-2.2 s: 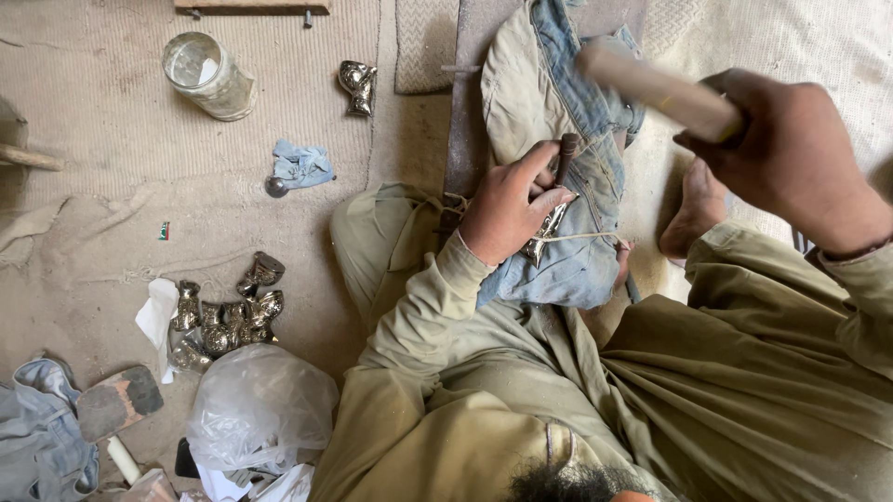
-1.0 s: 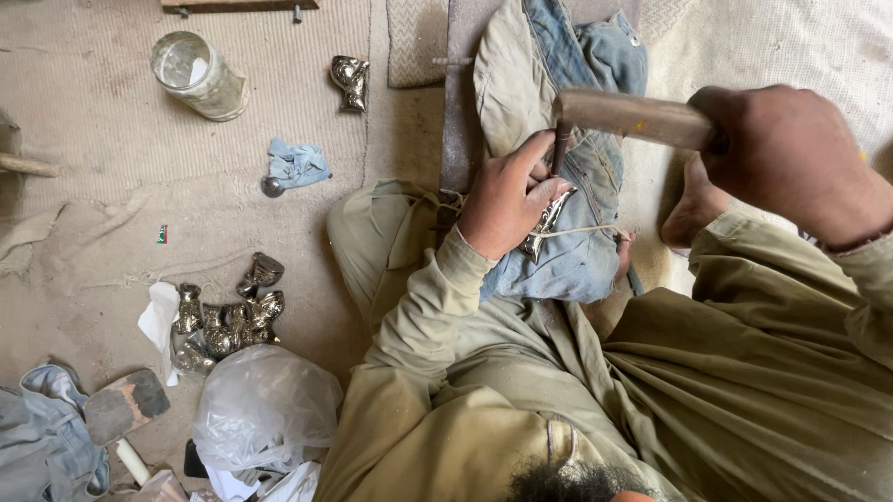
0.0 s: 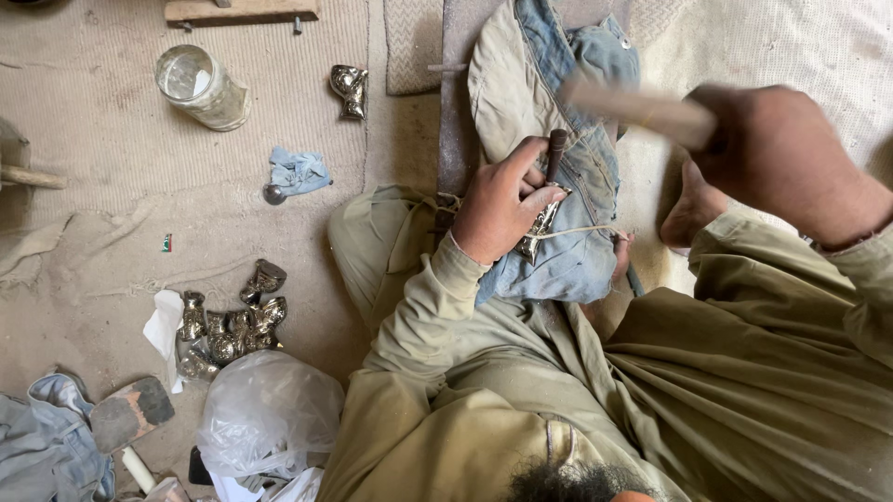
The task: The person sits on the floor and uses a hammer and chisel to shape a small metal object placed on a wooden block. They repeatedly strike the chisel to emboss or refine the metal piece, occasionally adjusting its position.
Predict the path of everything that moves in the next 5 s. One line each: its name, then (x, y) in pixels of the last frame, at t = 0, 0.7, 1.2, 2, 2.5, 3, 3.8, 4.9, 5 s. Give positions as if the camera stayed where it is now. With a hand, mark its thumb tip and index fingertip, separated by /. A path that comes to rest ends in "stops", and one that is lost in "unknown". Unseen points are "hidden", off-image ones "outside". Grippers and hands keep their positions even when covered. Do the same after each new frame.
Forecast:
wooden mallet stick: (647, 113) (715, 51) (652, 136) (657, 192) (625, 201) (674, 202) (668, 199) (611, 196) (622, 200)
dark metal chisel: (554, 158) (560, 157) (551, 159) (582, 197) (582, 196) (588, 192) (589, 193) (576, 192) (561, 152)
left hand: (561, 193)/(551, 147) (564, 193)/(557, 146) (557, 190)/(550, 148) (564, 222)/(590, 181) (564, 218)/(598, 175) (567, 215)/(603, 172) (569, 217)/(603, 174) (561, 213)/(582, 175) (566, 180)/(572, 146)
right hand: (698, 146)/(699, 131) (713, 129)/(749, 114) (685, 191)/(727, 154) (637, 211)/(660, 212) (628, 225)/(644, 208) (639, 218)/(659, 210) (632, 217)/(651, 214) (615, 227)/(631, 220) (617, 228)/(628, 215)

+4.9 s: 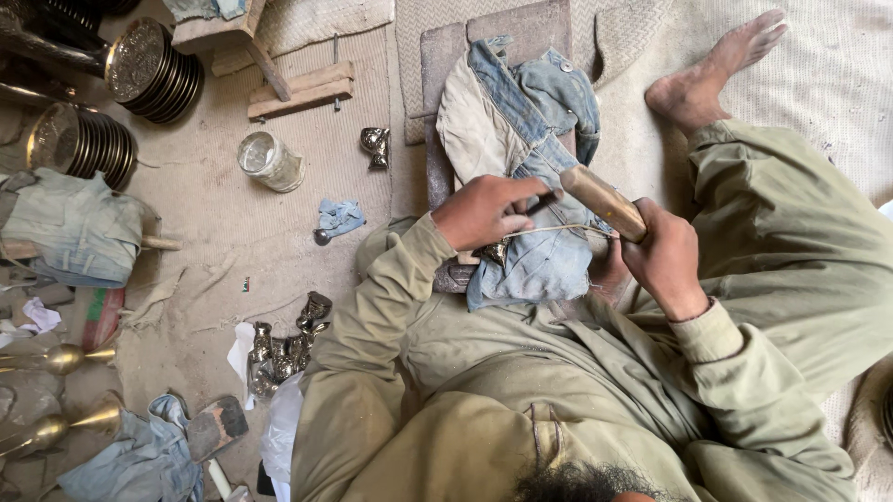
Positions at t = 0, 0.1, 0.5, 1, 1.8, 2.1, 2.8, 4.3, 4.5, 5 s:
wooden mallet stick: (606, 204) (613, 205) (623, 204) (632, 195) (630, 165) (686, 147) (626, 172) (673, 154) (656, 158) (697, 142)
dark metal chisel: (541, 204) (517, 172) (533, 154) (522, 152) (555, 178) stops
left hand: (531, 224)/(543, 188) (527, 194)/(526, 165) (531, 168)/(531, 157) (524, 155)/(522, 141) (547, 212)/(565, 160) (550, 212)/(564, 166) (549, 208)/(561, 160) (547, 210)/(570, 162) (546, 207)/(563, 160) (549, 209)/(565, 168)
right hand: (615, 233)/(631, 223) (612, 233)/(623, 219) (609, 235)/(621, 223) (610, 237)/(632, 222) (648, 214)/(659, 155) (651, 199)/(665, 169) (661, 209)/(650, 161) (644, 197)/(656, 178) (648, 198)/(662, 157) (656, 191)/(677, 167)

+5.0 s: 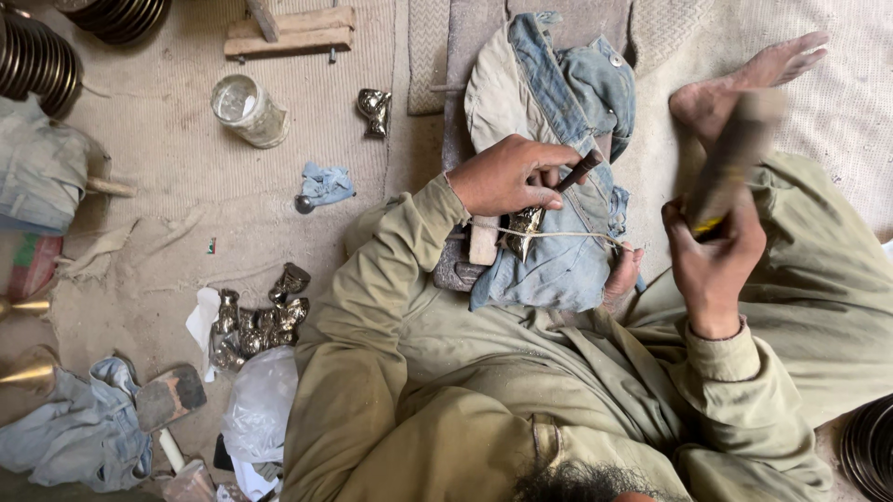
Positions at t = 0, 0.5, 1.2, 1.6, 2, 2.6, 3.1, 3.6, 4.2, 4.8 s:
wooden mallet stick: (731, 165) (714, 158) (676, 169) (687, 167) (674, 172) (673, 173) (726, 158) (716, 165) (742, 156) (654, 166)
dark metal chisel: (576, 173) (561, 153) (596, 165) (596, 164) (599, 165) (600, 166) (599, 168) (598, 168) (596, 169) (575, 161)
left hand: (561, 210)/(585, 167) (562, 194)/(572, 153) (575, 206)/(607, 152) (577, 206)/(609, 149) (577, 206)/(609, 148) (576, 203)/(610, 151) (578, 206)/(614, 160) (577, 207)/(607, 150) (575, 211)/(607, 160) (568, 196)/(587, 153)
right hand: (677, 208)/(705, 187) (679, 214)/(712, 174) (700, 220)/(709, 172) (699, 217)/(712, 173) (703, 225)/(706, 171) (694, 220)/(702, 174) (691, 214)/(721, 173) (700, 217)/(719, 176) (701, 215)/(728, 175) (707, 221)/(698, 171)

